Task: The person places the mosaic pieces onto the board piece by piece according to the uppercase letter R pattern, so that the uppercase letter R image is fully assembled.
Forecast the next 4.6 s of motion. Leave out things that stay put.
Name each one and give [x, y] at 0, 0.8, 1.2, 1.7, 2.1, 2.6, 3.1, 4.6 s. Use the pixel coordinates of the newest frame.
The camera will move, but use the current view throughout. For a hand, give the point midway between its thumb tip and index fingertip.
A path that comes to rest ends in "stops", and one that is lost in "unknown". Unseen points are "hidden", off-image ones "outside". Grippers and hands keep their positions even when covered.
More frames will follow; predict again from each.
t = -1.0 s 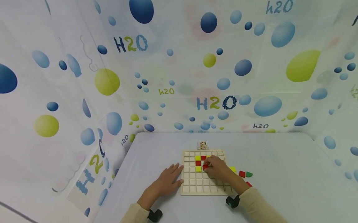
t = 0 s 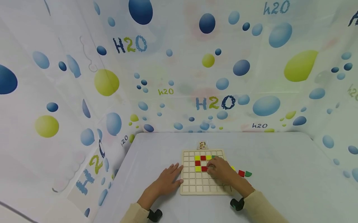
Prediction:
yellow square tile: [233, 168] [232, 168] [233, 164] [231, 163] [227, 162] [211, 168] stops
right hand: [203, 169] [226, 168] [229, 164] [226, 164] [221, 162] [205, 169] [204, 170] [240, 173]

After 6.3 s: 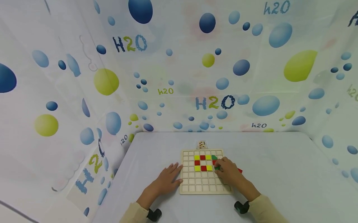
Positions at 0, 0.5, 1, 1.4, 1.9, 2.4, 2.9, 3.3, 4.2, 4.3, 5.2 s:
red square tile: [241, 171] [241, 171] [241, 171] [241, 171] [240, 170] [240, 169] [240, 164] [231, 160] [200, 171] [199, 172] [198, 174]
right hand: [210, 170] [211, 170] [205, 167] [203, 169] [216, 166] [235, 168] [234, 167] [224, 161] [193, 174] [192, 175] [205, 171]

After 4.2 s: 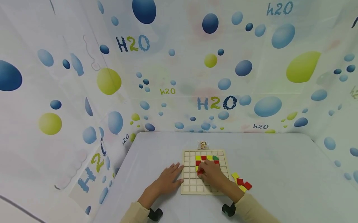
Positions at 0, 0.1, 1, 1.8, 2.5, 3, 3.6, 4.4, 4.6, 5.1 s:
yellow square tile: [235, 176] [235, 176] hidden [237, 172] [234, 170] [225, 166] [206, 174] stops
right hand: [194, 174] [193, 175] [207, 172] [230, 171] [228, 170] [219, 167] [200, 176] [207, 176] [221, 175] [230, 173]

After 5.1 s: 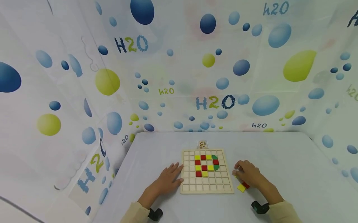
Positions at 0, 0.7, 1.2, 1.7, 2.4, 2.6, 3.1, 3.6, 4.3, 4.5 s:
yellow square tile: [236, 174] [236, 172] [234, 169] [207, 174] [199, 181] stops
red square tile: [243, 178] [243, 178] [243, 178] [243, 178] [243, 178] [243, 178] [244, 176] [243, 173] [229, 172] [220, 174]
right hand: [229, 172] [230, 173] [227, 170] [200, 176] [195, 182] [198, 181] [237, 176] [238, 174] [223, 174] [213, 176]

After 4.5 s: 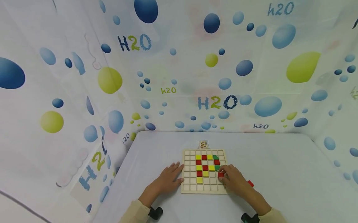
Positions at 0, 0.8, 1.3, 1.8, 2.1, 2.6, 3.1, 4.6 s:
red square tile: [221, 175] [213, 180] stops
red square tile: [251, 183] [251, 183] [250, 181] [249, 178] [246, 174] [228, 169] [204, 181] [200, 187]
right hand: [214, 176] [207, 183] [229, 179] [242, 180] [239, 176] [221, 170] [197, 182] [231, 185]

